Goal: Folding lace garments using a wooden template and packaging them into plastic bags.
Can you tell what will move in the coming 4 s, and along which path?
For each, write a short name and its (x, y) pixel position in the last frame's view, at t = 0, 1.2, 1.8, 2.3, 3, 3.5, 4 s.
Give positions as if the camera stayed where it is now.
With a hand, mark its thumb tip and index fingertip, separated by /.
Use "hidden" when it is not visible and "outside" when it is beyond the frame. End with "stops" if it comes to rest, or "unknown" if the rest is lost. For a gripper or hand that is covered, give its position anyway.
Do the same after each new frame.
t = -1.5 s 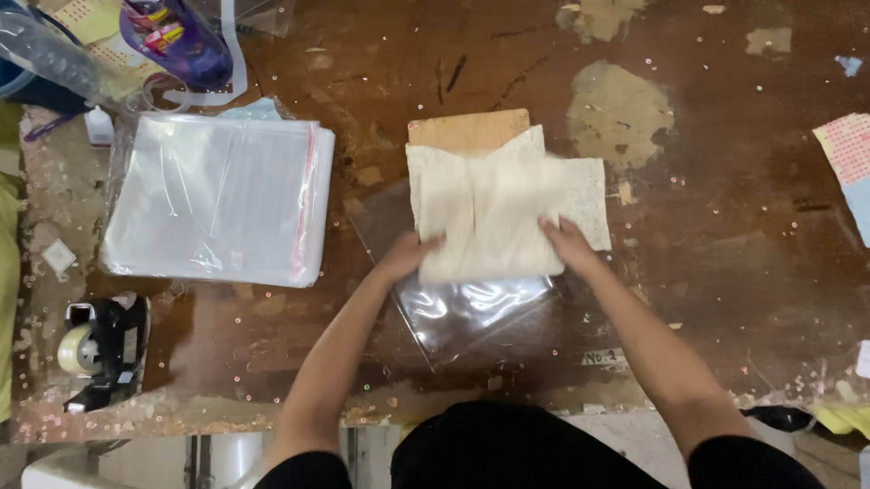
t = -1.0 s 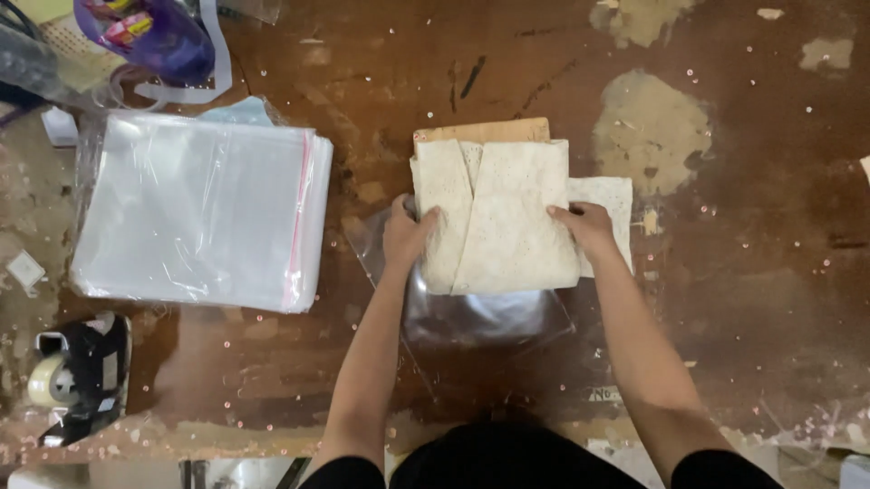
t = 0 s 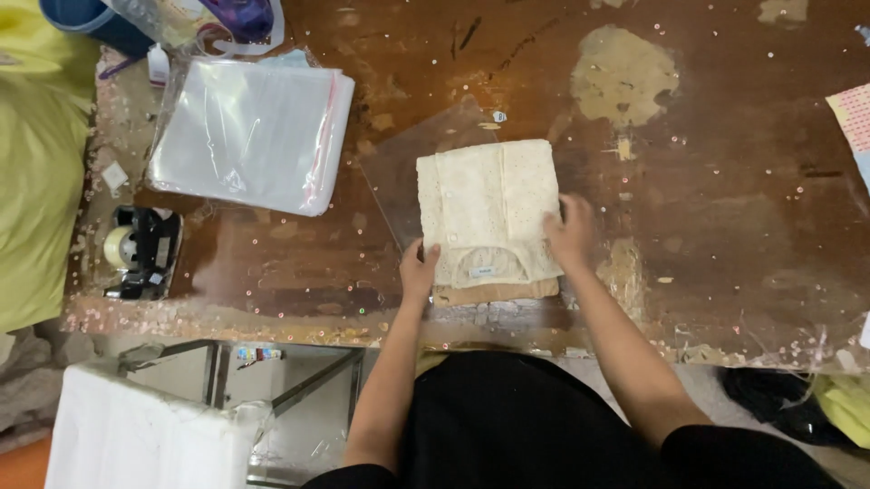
cream lace garment: (488, 213) (485, 223) (492, 217) (493, 212) (522, 235) (538, 269) (568, 322)
wooden template board: (496, 291) (530, 298) (680, 328) (680, 213) stops
clear plastic bag: (408, 170) (408, 170) (408, 170) (408, 170) (408, 170) (443, 190) (466, 193)
left hand: (440, 241)/(423, 240) (476, 199)/(480, 176) (482, 209)/(489, 180) (460, 227)/(416, 227) (507, 252)/(484, 222) (473, 272)/(484, 263) (505, 251)/(521, 238)
right hand: (546, 213)/(560, 195) (506, 303)/(508, 311) (663, 391)/(663, 394) (537, 187)/(562, 189) (517, 241)/(525, 246) (530, 277)/(546, 275) (554, 328)/(570, 334)

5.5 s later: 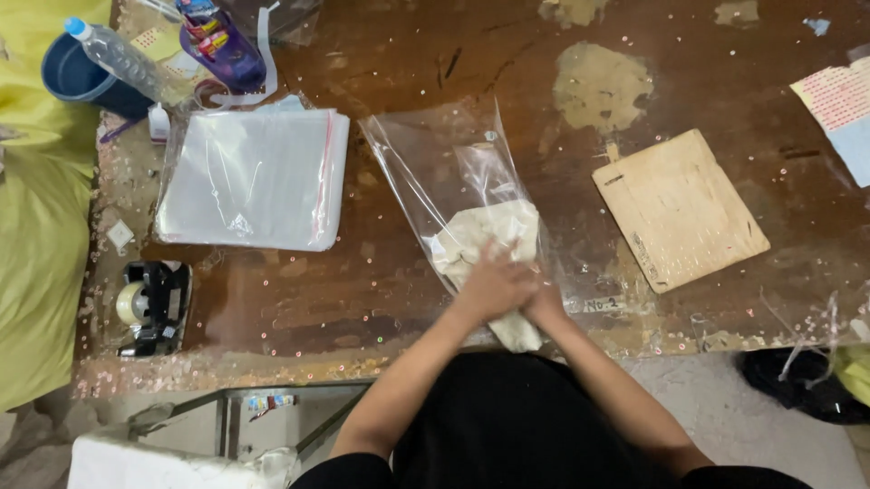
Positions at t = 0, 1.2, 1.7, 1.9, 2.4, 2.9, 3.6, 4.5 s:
cream lace garment: (492, 258) (493, 237) (506, 242) (507, 249) (505, 253) (519, 231) (520, 252) (517, 238)
clear plastic bag: (455, 204) (497, 251) (506, 249) (505, 253) (505, 257) (519, 231) (520, 252) (520, 246)
left hand: (540, 293)/(541, 285) (432, 210)/(418, 211) (494, 250)/(489, 228) (485, 247)/(478, 225) (466, 265)/(435, 260) (556, 257)/(555, 234) (533, 349)/(553, 319) (526, 320)/(544, 307)
right hand: (487, 286)/(500, 276) (495, 238)/(515, 208) (517, 264)/(542, 232) (470, 283)/(483, 251) (518, 291)/(524, 276) (505, 316)/(503, 289) (531, 332)/(535, 322) (498, 290)/(501, 261)

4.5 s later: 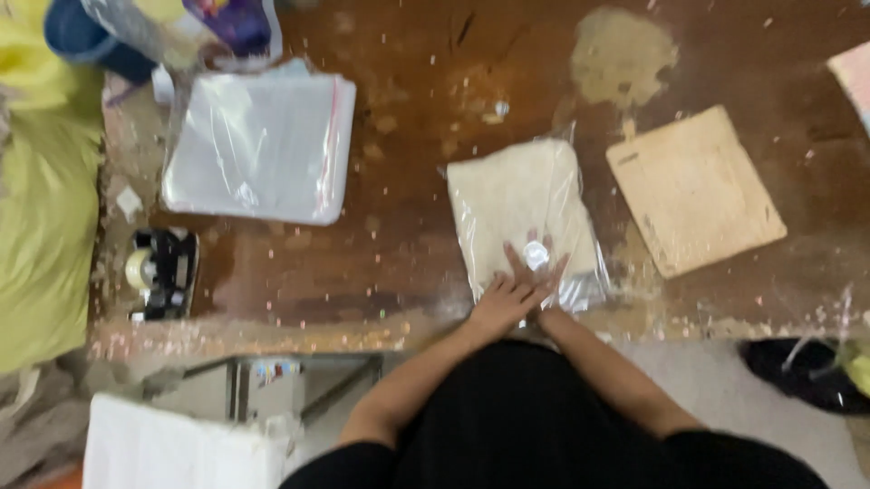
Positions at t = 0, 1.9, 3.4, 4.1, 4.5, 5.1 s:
cream lace garment: (522, 220) (516, 204) (567, 51) hidden hidden hidden
clear plastic bag: (525, 228) (517, 221) (567, 53) hidden hidden hidden
left hand: (527, 303)/(546, 291) (438, 284)/(447, 268) (429, 246)/(422, 236) (515, 304)/(515, 279) (555, 406)/(580, 395) outside
right hand: (501, 271)/(505, 243) (606, 303)/(598, 293) (541, 122)/(519, 116) (535, 303)/(534, 277) (596, 447)/(618, 441) outside

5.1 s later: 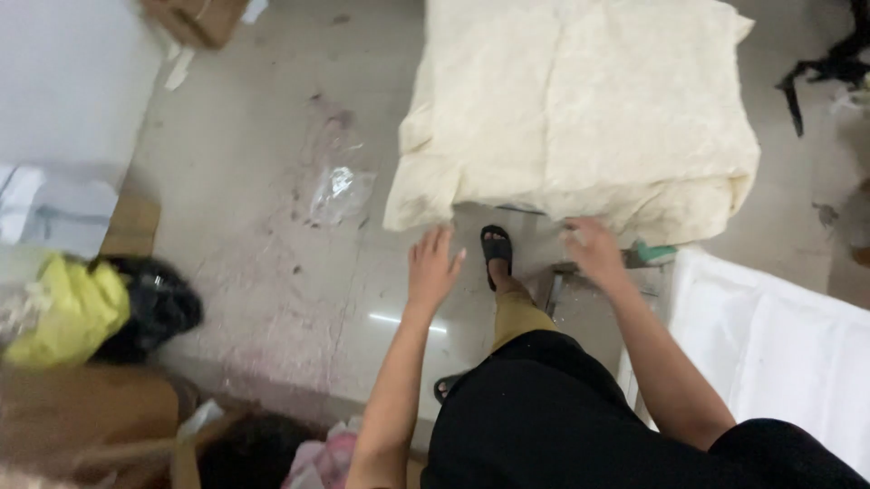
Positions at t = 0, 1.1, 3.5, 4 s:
cream lace garment: (578, 109) (566, 35) outside outside
left hand: (462, 254)/(449, 232) (388, 7)/(391, 22) outside outside
right hand: (569, 240)/(569, 224) outside outside outside

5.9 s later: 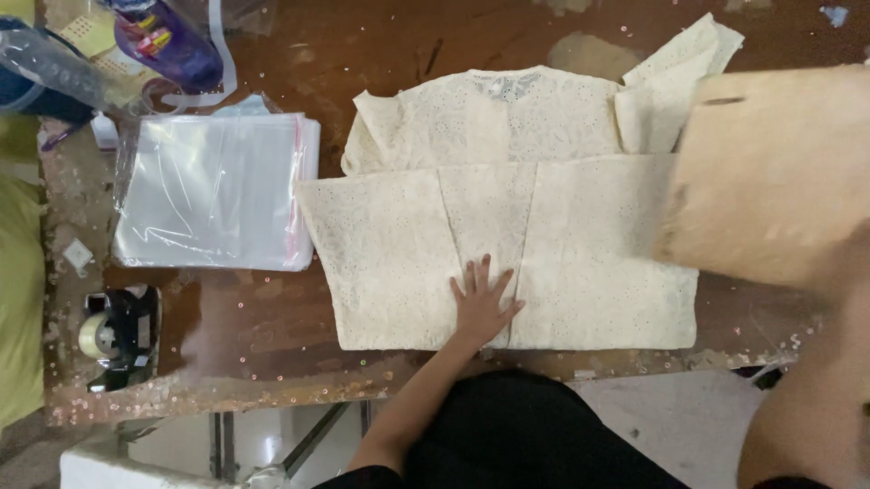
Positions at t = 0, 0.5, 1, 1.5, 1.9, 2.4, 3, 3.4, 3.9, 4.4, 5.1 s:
wooden template board: hidden (505, 151) (492, 118) (516, 104) stops
cream lace garment: (503, 217) (501, 230) (501, 230) (501, 230) (501, 231) (540, 226) (529, 217) (557, 224) (558, 233) (563, 234) (571, 213)
left hand: (521, 302)/(509, 269) (451, 202)/(441, 181) (439, 174)/(430, 156) (331, 329)/(310, 325) (355, 332)/(352, 312) (481, 309)/(486, 294) (425, 295)/(395, 275) (498, 327)/(496, 280) (473, 353)/(465, 313) (466, 359)/(478, 335) (481, 354)/(489, 340)

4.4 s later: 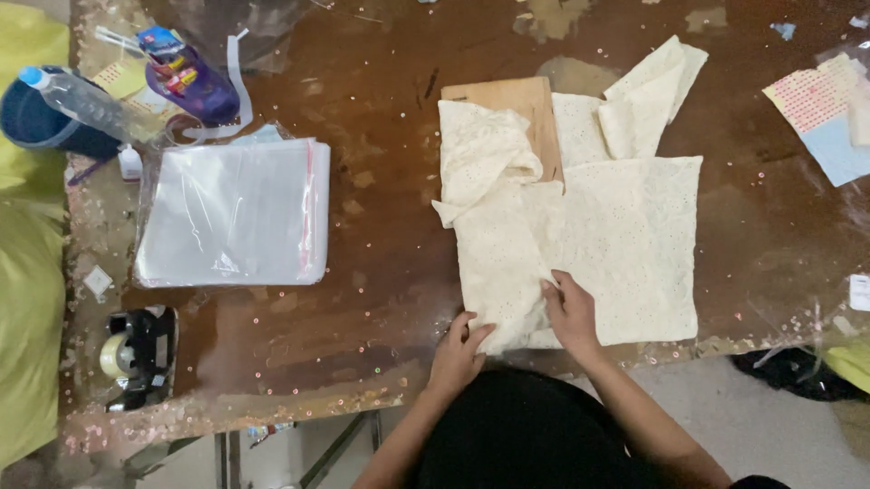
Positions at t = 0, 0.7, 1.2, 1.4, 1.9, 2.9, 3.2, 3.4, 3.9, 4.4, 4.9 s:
cream lace garment: (564, 231) (570, 214) (565, 215) (567, 222) (561, 240) (547, 230) (537, 220) (533, 224) (527, 219) (509, 220) (504, 217)
left hand: (481, 353)/(492, 326) (495, 350)/(502, 335) (488, 352)/(505, 338) (483, 356)/(504, 340) (489, 357)/(492, 347) (650, 294)/(659, 292) (490, 318)/(493, 310) (488, 319)/(490, 309) (580, 281)/(569, 264) (554, 319)/(544, 333) (519, 334)/(513, 341)
right hand: (548, 287)/(547, 281) (439, 215)/(445, 206) (692, 186)/(696, 185) (690, 156)/(705, 152) (569, 321)/(560, 308) (644, 179)/(647, 171) (464, 215)/(464, 199) (462, 222)/(457, 209) (592, 191)/(594, 182) (534, 146)/(537, 130) (507, 298)/(507, 276)

